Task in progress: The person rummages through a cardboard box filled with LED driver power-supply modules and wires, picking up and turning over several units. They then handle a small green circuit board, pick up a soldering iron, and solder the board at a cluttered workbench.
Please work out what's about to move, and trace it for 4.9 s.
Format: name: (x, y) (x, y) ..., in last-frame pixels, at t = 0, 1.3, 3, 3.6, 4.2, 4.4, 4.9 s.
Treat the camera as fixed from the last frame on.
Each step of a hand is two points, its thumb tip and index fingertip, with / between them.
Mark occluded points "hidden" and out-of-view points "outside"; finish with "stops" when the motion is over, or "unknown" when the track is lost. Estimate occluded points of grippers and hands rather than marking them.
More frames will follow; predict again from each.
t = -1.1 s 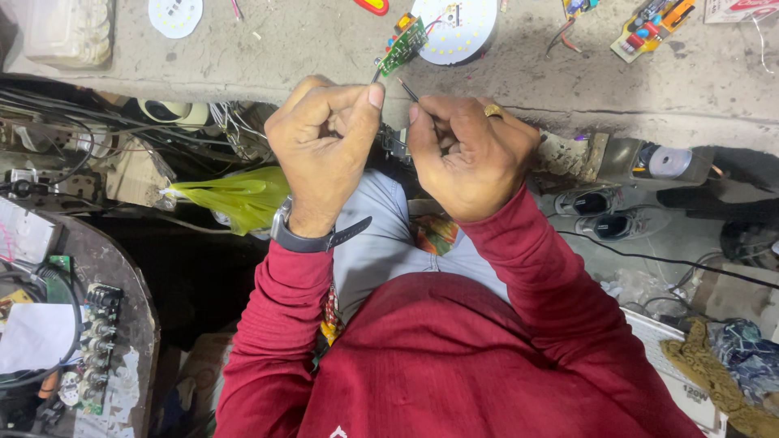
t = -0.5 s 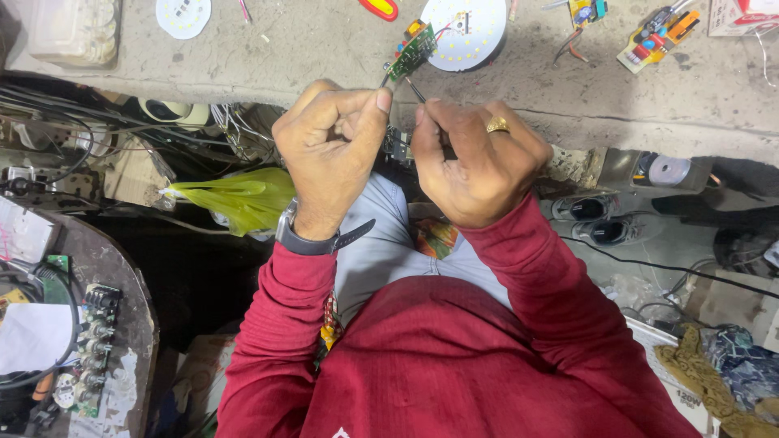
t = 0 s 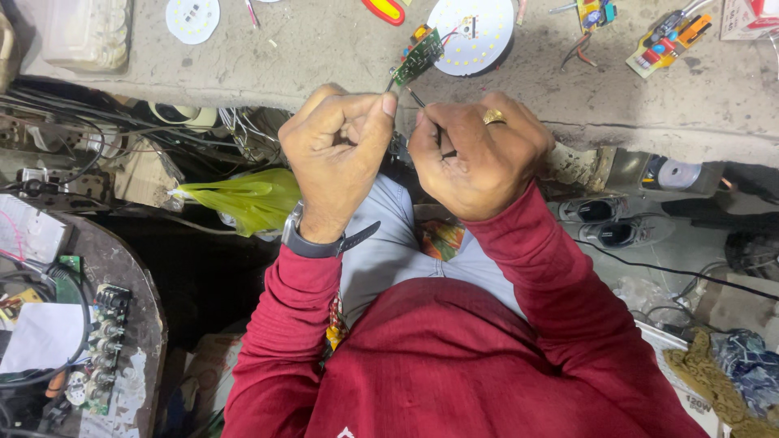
black test lead wire: (416, 99) (415, 90) (416, 90) hidden hidden hidden (451, 105)
right hand: (427, 114)/(436, 116) (426, 105)/(433, 108) (427, 103)/(434, 108) (420, 93)/(431, 108) (427, 97)/(437, 111) (426, 89)/(437, 105) (457, 123)/(472, 123)

